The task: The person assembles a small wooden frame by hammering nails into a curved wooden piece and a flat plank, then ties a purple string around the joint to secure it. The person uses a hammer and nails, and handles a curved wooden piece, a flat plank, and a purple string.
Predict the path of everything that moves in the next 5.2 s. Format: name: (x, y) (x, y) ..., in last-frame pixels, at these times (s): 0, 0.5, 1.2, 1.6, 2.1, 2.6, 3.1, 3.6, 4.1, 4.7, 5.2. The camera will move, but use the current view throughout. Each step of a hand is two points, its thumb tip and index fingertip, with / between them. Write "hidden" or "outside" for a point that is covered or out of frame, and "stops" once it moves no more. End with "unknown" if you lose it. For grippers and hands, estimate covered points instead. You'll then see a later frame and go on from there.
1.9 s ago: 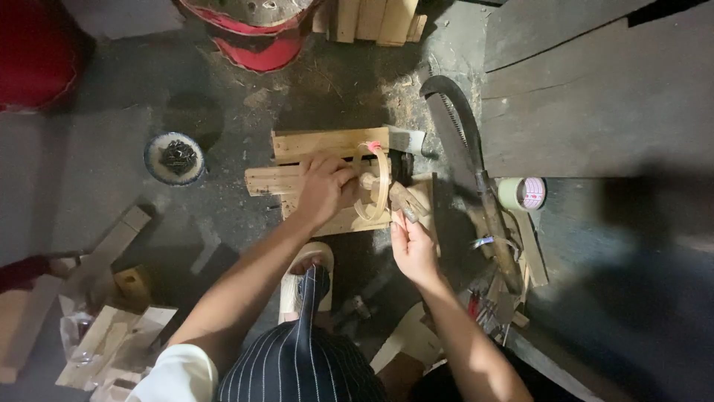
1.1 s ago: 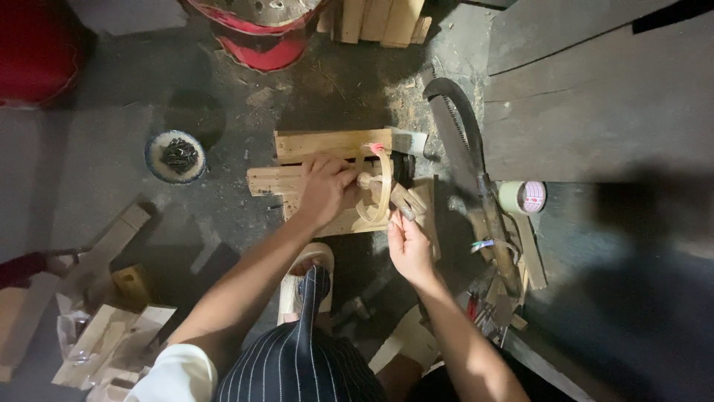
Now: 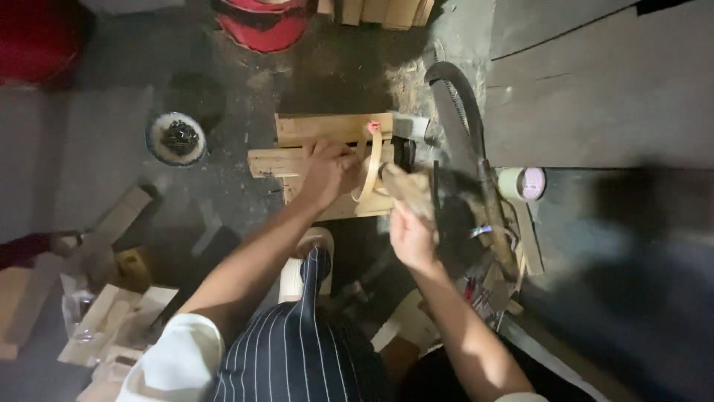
claw hammer with wooden handle: (406, 192) (410, 200) (406, 203) (397, 211) (401, 194) (393, 192) (393, 193) (397, 197) (411, 189) (396, 191) (405, 195)
left hand: (356, 164)/(351, 167) (356, 182)/(364, 163) (356, 180)/(353, 161) (358, 175)/(357, 164) (359, 177)/(360, 168) (361, 177)/(359, 169) (357, 178)/(356, 170) (358, 174)/(358, 167) (359, 176)/(359, 169) (357, 178)/(356, 168) (352, 179)/(359, 160)
right hand: (393, 212)/(395, 201) (405, 227)/(408, 218) (403, 223)/(400, 212) (394, 234)/(394, 224) (400, 217)/(398, 208) (394, 217)/(395, 207) (389, 210)/(391, 199) (387, 220)/(390, 208) (403, 215)/(405, 209) (387, 212)/(388, 203) (393, 215)/(397, 205)

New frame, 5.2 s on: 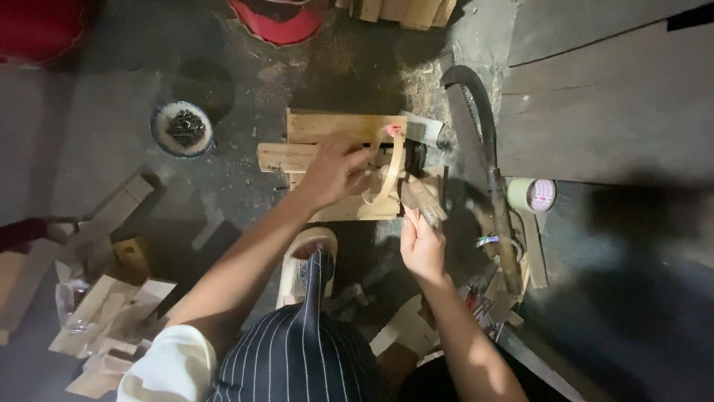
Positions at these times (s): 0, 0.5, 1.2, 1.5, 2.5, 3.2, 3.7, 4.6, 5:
claw hammer with wooden handle: (418, 197) (413, 195) (422, 191) (423, 193) (419, 196) (414, 190) (466, 192) (470, 214) (464, 219)
curved wooden hoop tied with pink string: (387, 165) (387, 164) (386, 163) (387, 166) (388, 171) (385, 170) (382, 165) (370, 187) (353, 195)
left hand: (365, 175)/(373, 157) (371, 168)/(370, 166) (375, 165)/(372, 164) (369, 169)/(367, 168) (374, 168)/(368, 164) (372, 173)/(367, 169) (360, 173)/(364, 157) (340, 170)/(352, 146) (357, 184)/(358, 142)
right hand: (404, 216)/(409, 206) (401, 215)/(404, 204) (413, 215)/(416, 206) (411, 213)/(415, 201) (407, 218)/(411, 211) (401, 215)/(405, 203) (453, 220)/(457, 216) (464, 229)/(475, 230) (460, 237)/(473, 238)

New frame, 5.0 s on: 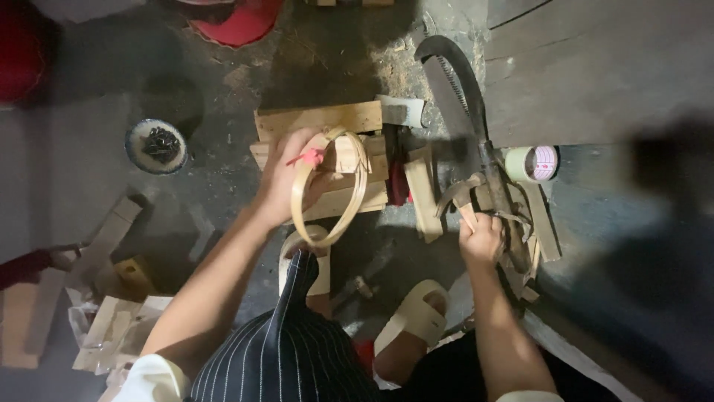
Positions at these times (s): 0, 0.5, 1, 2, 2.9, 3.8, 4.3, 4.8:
curved wooden hoop tied with pink string: (329, 188) (358, 220) (356, 229) (360, 201) (293, 174) (361, 183) (380, 166) (385, 153)
wooden plank with nail holes: (303, 156) (320, 171) (305, 176) (290, 169) (256, 157) (297, 159) (314, 150) (314, 141)
pale flat wooden plank: (423, 200) (423, 200) (423, 200) (423, 200) (425, 190) (345, 180) (315, 175) (316, 170)
left hand: (333, 175)/(325, 133) (360, 205)/(345, 156) (341, 192)/(343, 159) (323, 184)/(332, 143) (300, 162)/(283, 118) (331, 172)/(332, 139) (340, 163)/(347, 133) (340, 150)/(342, 132)
right hand: (462, 216)/(475, 216) (409, 201)/(417, 185) (367, 193)/(377, 157) (398, 185)/(402, 161) (416, 205)/(434, 186) (382, 182)/(399, 142) (372, 178)/(385, 154) (370, 192)/(365, 182)

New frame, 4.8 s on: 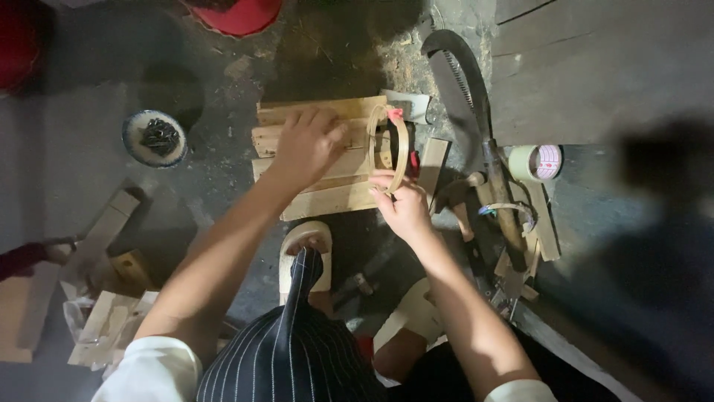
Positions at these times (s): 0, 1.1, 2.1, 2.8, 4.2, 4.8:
left hand: (341, 147)/(344, 129) (347, 181)/(347, 156) (346, 179)/(344, 154) (345, 180)/(346, 155) (151, 163)/(145, 153) (141, 134)/(142, 129)

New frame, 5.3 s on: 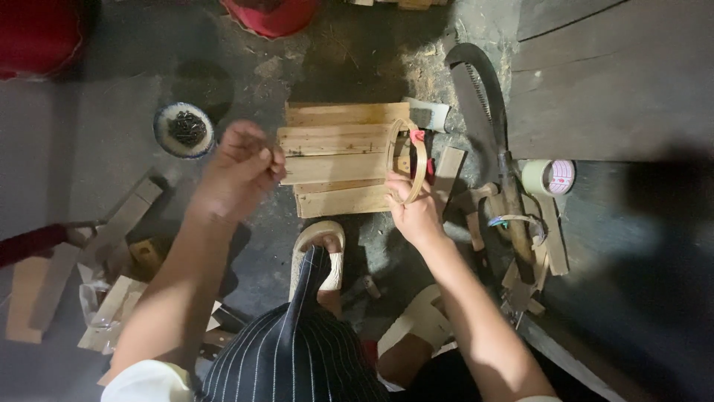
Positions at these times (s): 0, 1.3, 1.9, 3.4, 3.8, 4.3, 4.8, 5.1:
claw hammer with wooden handle: (469, 202) (469, 202) (469, 202) (469, 202) (467, 207) (466, 206) (466, 196) (441, 189)
left hand: (269, 155)/(261, 135) (389, 166)/(382, 162) (386, 164)/(378, 164) (384, 161)/(379, 169) (373, 160)/(369, 165) (383, 168)/(375, 173) stops
right hand: (385, 195)/(385, 185) (383, 197)/(388, 189) (383, 198)/(386, 189) (395, 206)/(401, 185) (465, 233)/(477, 227) (470, 235)/(476, 230) (467, 222)/(462, 224) (437, 210)/(435, 206)

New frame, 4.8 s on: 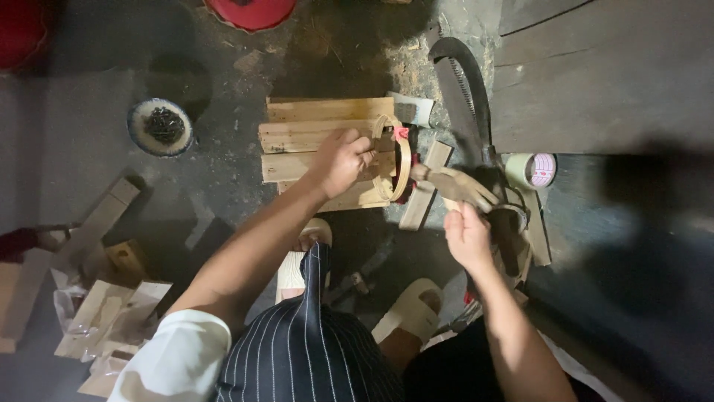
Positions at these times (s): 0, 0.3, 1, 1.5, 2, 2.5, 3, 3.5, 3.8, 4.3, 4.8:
claw hammer with wooden handle: (452, 186) (428, 180) (425, 179) (428, 183) (427, 181) (428, 182) (426, 186) (427, 183) (443, 183) (466, 210) (458, 221)
curved wooden hoop tied with pink string: (392, 157) (391, 159) (391, 159) (392, 159) (391, 159) (392, 159) (390, 160) (392, 157) (395, 157) (395, 155) (410, 130)
left hand: (372, 160)/(361, 165) (370, 157)/(358, 163) (374, 156)/(363, 157) (372, 166)/(360, 159) (377, 164)/(358, 160) (379, 168)/(363, 159) (378, 167)/(360, 161) (365, 176)/(363, 150) (359, 181)/(359, 158) (344, 175)/(347, 148) (351, 173)/(349, 147)
right hand: (453, 212)/(448, 215) (424, 201)/(422, 197) (418, 199)/(416, 194) (421, 201)/(419, 195) (419, 196)/(416, 193) (425, 196)/(422, 188) (417, 198)/(416, 197) (419, 195)/(418, 191) (434, 201)/(436, 201) (460, 230)/(462, 241) (457, 237)/(459, 240)

